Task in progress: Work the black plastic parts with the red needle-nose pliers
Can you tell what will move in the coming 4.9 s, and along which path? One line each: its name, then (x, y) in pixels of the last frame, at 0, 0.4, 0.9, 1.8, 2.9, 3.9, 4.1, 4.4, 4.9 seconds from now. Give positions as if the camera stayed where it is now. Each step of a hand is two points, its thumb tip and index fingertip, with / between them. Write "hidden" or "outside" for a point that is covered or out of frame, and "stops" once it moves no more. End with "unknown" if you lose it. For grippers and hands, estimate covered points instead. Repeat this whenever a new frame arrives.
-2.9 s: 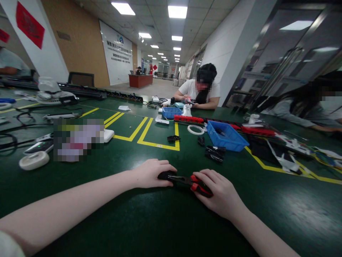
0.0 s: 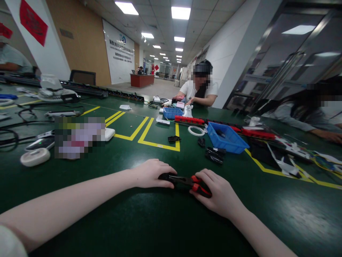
right hand: (194, 190)/(194, 179) (194, 190)/(194, 179) (195, 190)/(194, 180) (200, 191)/(195, 179) (201, 192)/(194, 177) (204, 188)/(196, 174) stops

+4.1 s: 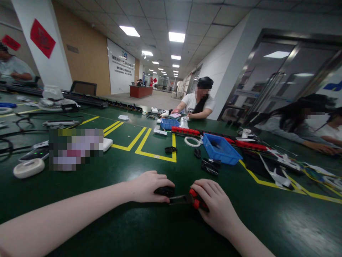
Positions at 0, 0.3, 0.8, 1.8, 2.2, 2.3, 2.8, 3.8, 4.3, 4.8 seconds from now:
left hand: (168, 201)/(174, 188) (167, 201)/(174, 187) (167, 201)/(174, 188) (166, 195)/(173, 193) (166, 195)/(168, 192) (166, 196)/(168, 193) (165, 197)/(165, 191) (166, 197)/(167, 193) stops
right hand: (202, 202)/(191, 187) (202, 201)/(189, 187) (201, 202)/(191, 189) (196, 201)/(192, 188) (192, 200)/(192, 187) (191, 201)/(192, 187) (187, 204)/(191, 189) (189, 199)/(193, 191) stops

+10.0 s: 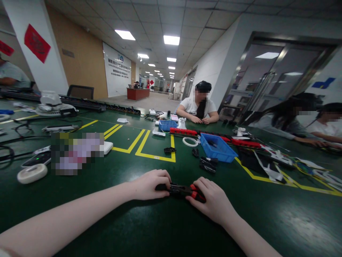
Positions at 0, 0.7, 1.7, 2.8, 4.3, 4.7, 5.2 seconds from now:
left hand: (167, 195)/(168, 191) (167, 194)/(170, 191) (167, 195)/(171, 190) (168, 195)/(171, 191) (170, 199)/(164, 189) (170, 202)/(163, 190) (171, 202)/(162, 190)

